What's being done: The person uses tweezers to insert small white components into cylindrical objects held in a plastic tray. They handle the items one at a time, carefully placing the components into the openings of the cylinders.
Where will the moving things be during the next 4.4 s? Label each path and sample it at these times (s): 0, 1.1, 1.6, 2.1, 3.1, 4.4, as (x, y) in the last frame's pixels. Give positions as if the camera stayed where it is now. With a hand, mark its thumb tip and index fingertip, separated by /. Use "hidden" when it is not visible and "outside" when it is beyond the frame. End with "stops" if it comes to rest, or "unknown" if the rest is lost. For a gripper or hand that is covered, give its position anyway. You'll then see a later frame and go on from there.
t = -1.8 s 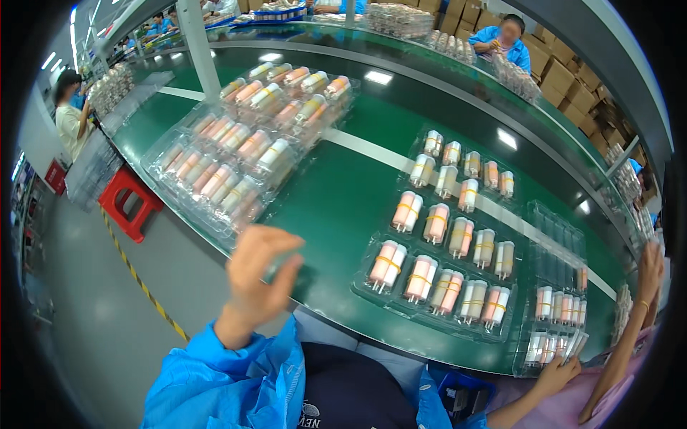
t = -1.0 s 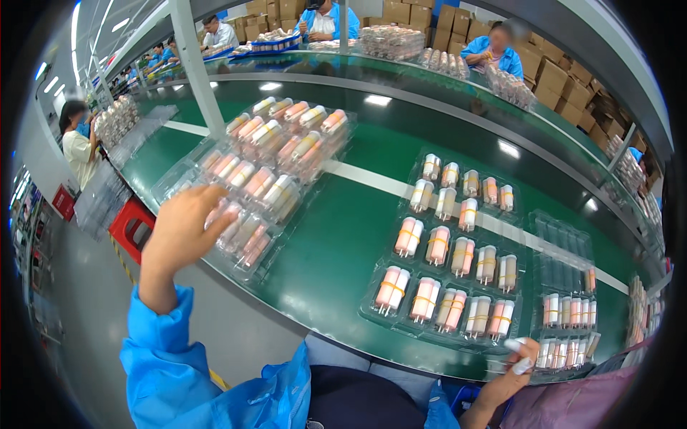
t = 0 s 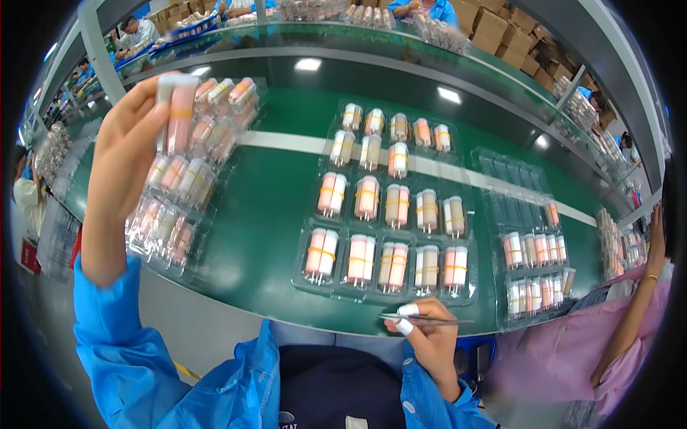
rubber-banded bundle of cylinders with white cap: (176, 114) (341, 327) (335, 323) (335, 324) (337, 326) (407, 336)
metal tweezers: (427, 319) (407, 330) (399, 325) (401, 332) (401, 328) (588, 305)
left hand: (171, 112)/(182, 85) (340, 345)/(353, 302) (333, 337)/(346, 297) unknown
right hand: (399, 322)/(400, 314) (367, 337)/(376, 318) (365, 333)/(374, 313) (364, 337)/(370, 319) (372, 332)/(376, 319) (580, 297)/(577, 295)

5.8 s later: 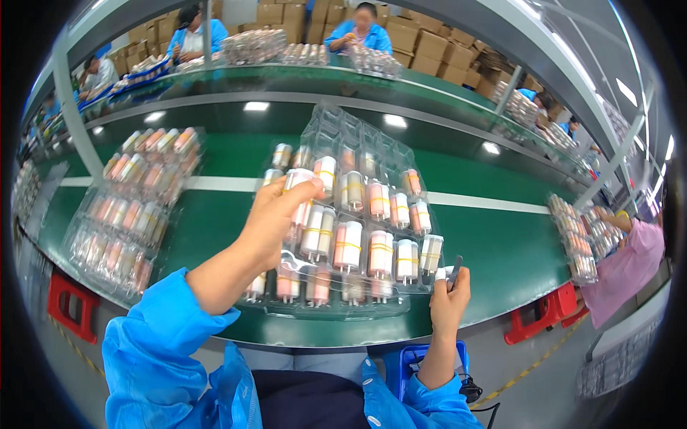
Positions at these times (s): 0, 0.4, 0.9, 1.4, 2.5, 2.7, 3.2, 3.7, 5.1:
rubber-banded bundle of cylinders with white cap: (299, 195) (234, 241) (208, 254) (206, 273) (219, 311) (223, 316) (236, 331) (270, 358) (272, 346)
metal tweezers: (455, 272) (428, 280) (412, 256) (407, 253) (459, 276) (452, 284) (443, 305) (323, 347) (324, 338)
clear plastic tray partly filled with cylinder bundles: (362, 202) (313, 209) (309, 218) (297, 215) (285, 220) stops
left hand: (318, 186)/(320, 192) (242, 231)/(254, 231) (206, 238)/(228, 252) (205, 261)/(224, 267) (242, 326)/(222, 294) (247, 332)/(227, 298) (256, 345)/(240, 306) (288, 368)/(272, 330) (284, 356)/(270, 319)
right hand: (442, 281)/(444, 275) (413, 279)/(418, 279) (400, 265)/(404, 250) (401, 265)/(396, 257) (468, 266)/(455, 264) (452, 274)/(449, 275) (428, 302)/(433, 295) (301, 358)/(309, 338) (288, 344)/(291, 325)

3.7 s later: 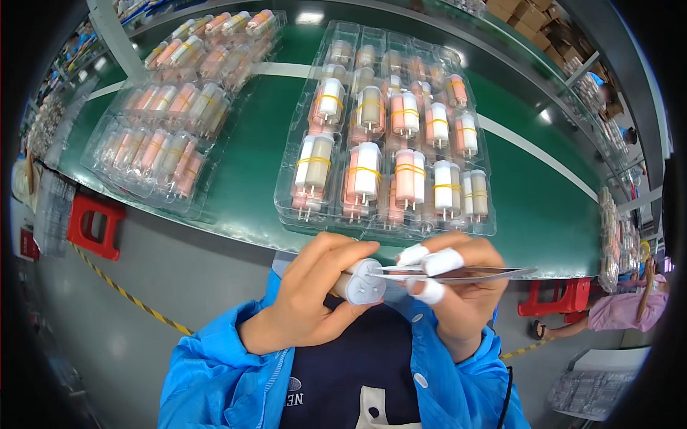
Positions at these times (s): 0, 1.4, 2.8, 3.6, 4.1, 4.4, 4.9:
rubber-banded bundle of cylinders with white cap: (359, 282) (359, 266) (356, 262) (353, 258) (356, 257) (355, 257) (344, 264)
metal tweezers: (453, 273) (445, 262) (437, 255) (447, 246) (436, 257) (436, 261) (462, 235)
left hand: (374, 296)/(374, 246) (369, 279)/(368, 232) (362, 274)/(364, 232) (368, 274)/(364, 232) (371, 274)/(367, 231) (370, 272)/(366, 232) (377, 283)/(354, 229)
right hand: (421, 285)/(438, 260) (394, 266)/(405, 242) (391, 257)/(396, 239) (404, 246)/(411, 231) (386, 256)/(396, 239) (382, 255)/(390, 239) (423, 242)/(436, 220)

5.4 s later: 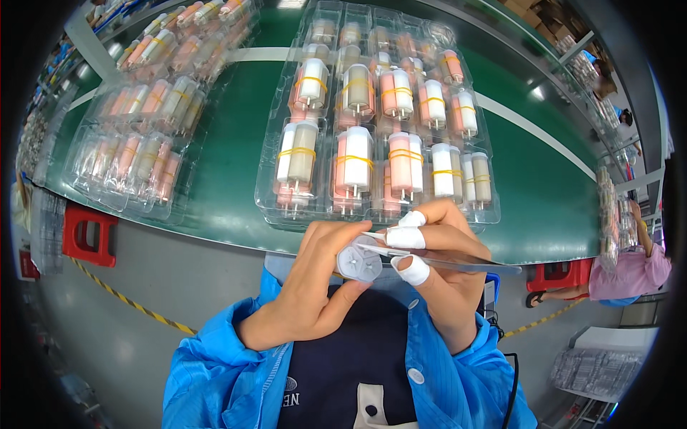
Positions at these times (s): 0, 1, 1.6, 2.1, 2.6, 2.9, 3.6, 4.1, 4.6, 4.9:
right hand: (393, 268)/(400, 232) (390, 267)/(396, 242) (392, 269)/(395, 244) (391, 274)/(394, 254) (388, 272)/(387, 256) (384, 269)/(381, 256) (395, 256)/(393, 238) stops

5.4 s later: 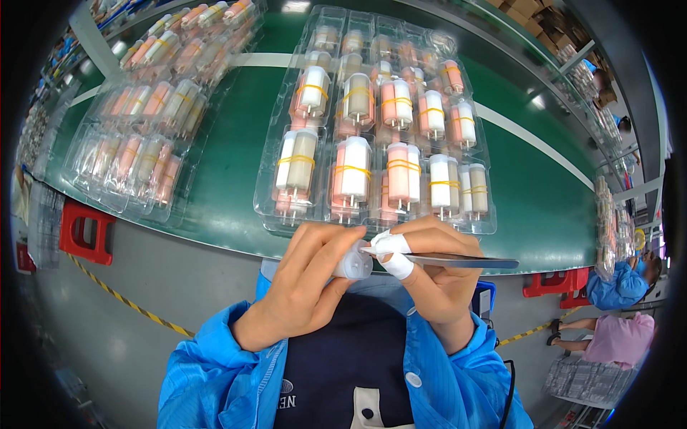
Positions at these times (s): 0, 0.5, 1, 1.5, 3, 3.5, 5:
metal tweezers: (440, 258) (453, 249) (436, 259) (435, 263) (436, 258) (435, 259) (448, 258)
left hand: (348, 276)/(363, 231) (354, 287)/(355, 236) (360, 288)/(358, 239) (357, 284)/(359, 237) stops
right hand: (389, 259)/(385, 243) (407, 262)/(408, 239) (393, 265)/(397, 242) (390, 266)/(392, 245) (391, 264)/(391, 246) (391, 265)/(389, 245) (407, 273)/(407, 256)

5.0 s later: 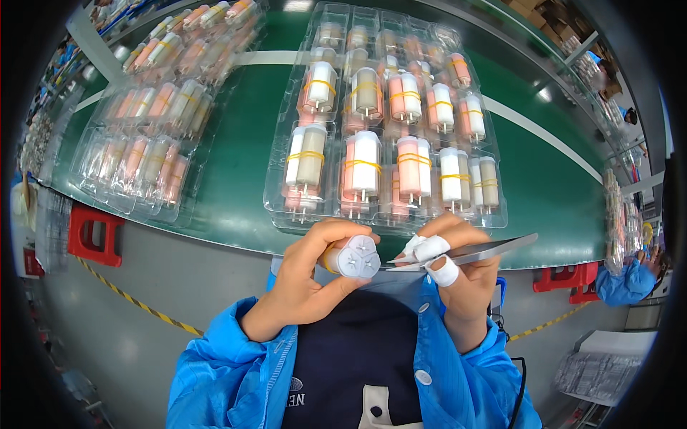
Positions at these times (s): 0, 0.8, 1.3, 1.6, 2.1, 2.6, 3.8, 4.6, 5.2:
rubber-banded bundle of cylinders with white cap: (352, 258) (371, 264) (369, 259) (369, 258) (369, 256) (368, 253) (369, 182) (391, 182) (384, 185)
metal tweezers: (462, 253) (470, 255) (454, 260) (452, 258) (450, 254) (463, 255) (525, 177) (519, 178) (513, 183)
left hand: (365, 278)/(364, 231) (369, 276)/(378, 233) (367, 272)/(376, 231) (365, 270)/(376, 229) (363, 268)/(375, 229) (362, 266)/(375, 223) (382, 220)/(386, 145) (381, 204)/(406, 140) (380, 200)/(398, 142)
right hand: (420, 269)/(421, 251) (436, 265)/(440, 236) (410, 264)/(415, 243) unknown

